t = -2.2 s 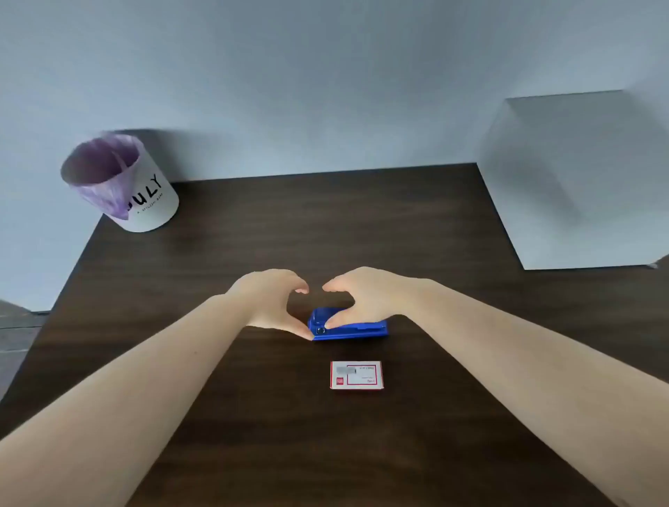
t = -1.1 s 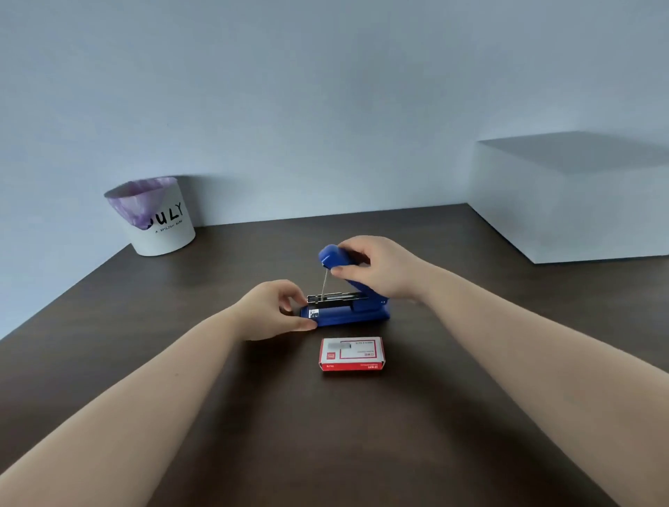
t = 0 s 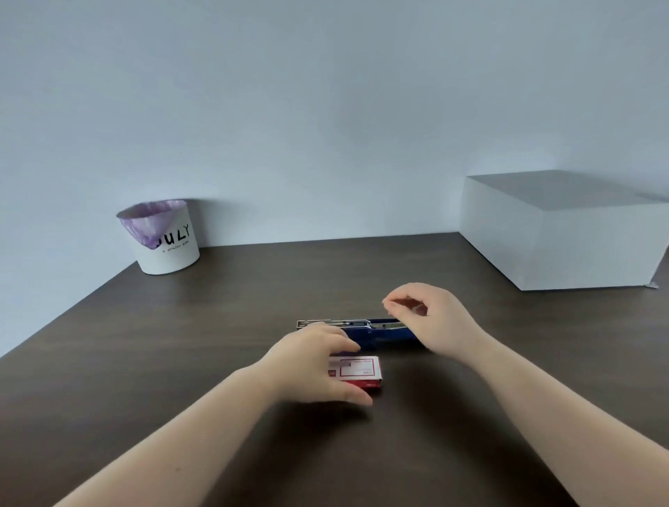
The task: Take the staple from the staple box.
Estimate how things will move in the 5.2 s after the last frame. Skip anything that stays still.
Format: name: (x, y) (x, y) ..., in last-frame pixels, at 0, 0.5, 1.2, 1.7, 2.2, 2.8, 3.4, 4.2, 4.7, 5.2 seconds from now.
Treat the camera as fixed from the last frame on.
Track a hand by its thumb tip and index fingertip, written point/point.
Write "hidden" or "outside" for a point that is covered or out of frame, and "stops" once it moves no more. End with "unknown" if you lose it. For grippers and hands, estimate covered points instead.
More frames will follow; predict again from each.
red and white staple box: (353, 371) (346, 345) (332, 337) (328, 337) (333, 339) (316, 325) (326, 333) (325, 335) (325, 339) (328, 341)
silver strip of staples: hidden hidden hidden (363, 339) (382, 346) (404, 354) hidden hidden hidden hidden
left hand: (373, 395)/(364, 346) (360, 363)/(353, 335) (344, 355)/(339, 326) (343, 353)/(339, 324) (348, 356)/(343, 325) (328, 333)/(323, 317) (340, 347)/(333, 322) (339, 354)/(334, 327) (338, 357)/(333, 327) (341, 360)/(337, 329)
right hand: (389, 304)/(382, 306) (364, 336)/(355, 336) (391, 342)/(382, 334) (374, 327)/(373, 327) (372, 328)/(369, 332) (410, 349)/(377, 336) (362, 320)/(364, 357) (352, 330)/(353, 330) (352, 341)/(348, 314) (358, 338)/(349, 328)

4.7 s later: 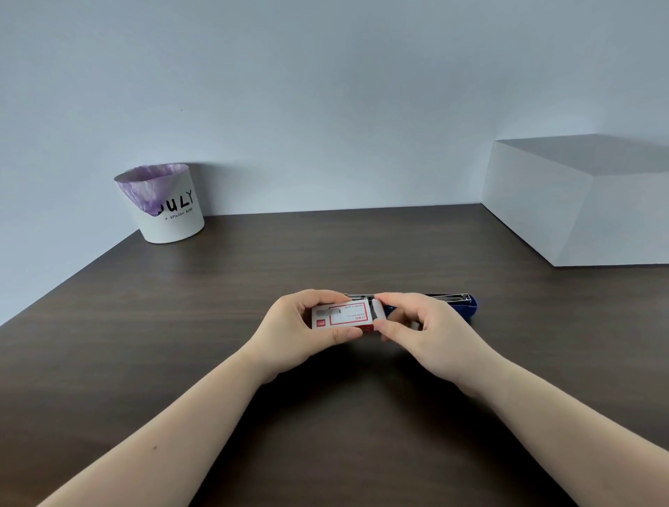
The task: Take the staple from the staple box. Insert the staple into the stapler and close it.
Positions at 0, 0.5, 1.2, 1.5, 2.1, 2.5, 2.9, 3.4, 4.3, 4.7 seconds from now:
blue stapler: (389, 307) (389, 307) (389, 307) (389, 307) (389, 307) (389, 307) (389, 307) (389, 307) (322, 304) (323, 305)
red and white staple box: (344, 315) (346, 317) (348, 319) (350, 322) (351, 330) (351, 351) stops
silver strip of staples: hidden hidden hidden hidden hidden (406, 296) (388, 282) (376, 278) (347, 287) (349, 288)
left hand: (360, 334)/(353, 302) (363, 338)/(358, 304) (364, 340)/(360, 306) (365, 342)/(361, 306) (368, 350)/(365, 315) (370, 373)/(364, 333) (317, 298)/(319, 300) (299, 275)/(303, 283) (306, 314)/(324, 295) (319, 322)/(325, 297)
right hand: (374, 317)/(369, 288) (380, 314)/(370, 303) (380, 313)/(371, 303) (379, 312)/(374, 310) (382, 318)/(363, 298) (390, 304)/(382, 295) (374, 264)/(376, 267) (372, 279)/(370, 268) (337, 289)/(345, 283) (339, 291)/(346, 288)

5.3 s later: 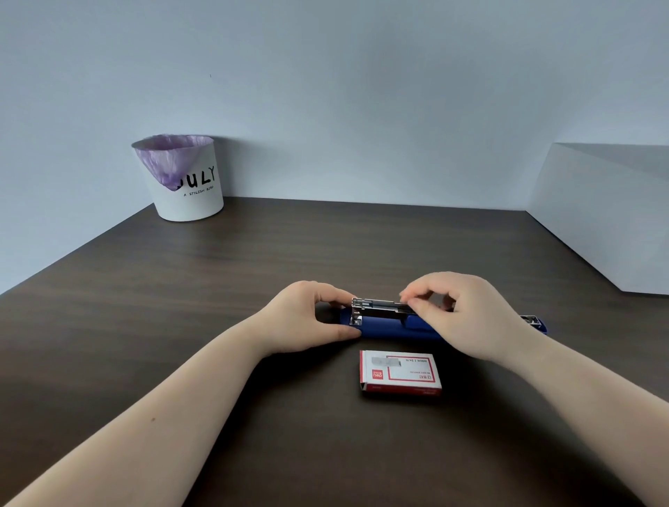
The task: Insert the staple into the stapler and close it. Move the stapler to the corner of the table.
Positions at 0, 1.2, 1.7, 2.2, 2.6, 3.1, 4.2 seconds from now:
blue stapler: (397, 322) (434, 336) (407, 332) (399, 323) (423, 286) (521, 232) (530, 207)
left hand: (360, 330)/(366, 303) (354, 335)/(368, 316) (355, 339)/(362, 318) (352, 330)/(357, 309) (344, 261)/(338, 281) (432, 238)/(421, 250) (444, 229)/(437, 237)
right hand: (411, 300)/(398, 303) (475, 331)/(483, 312) (380, 298)/(367, 265) (406, 326)/(397, 302) (423, 289)/(431, 281) (527, 234)/(543, 241) (547, 214)/(544, 215)

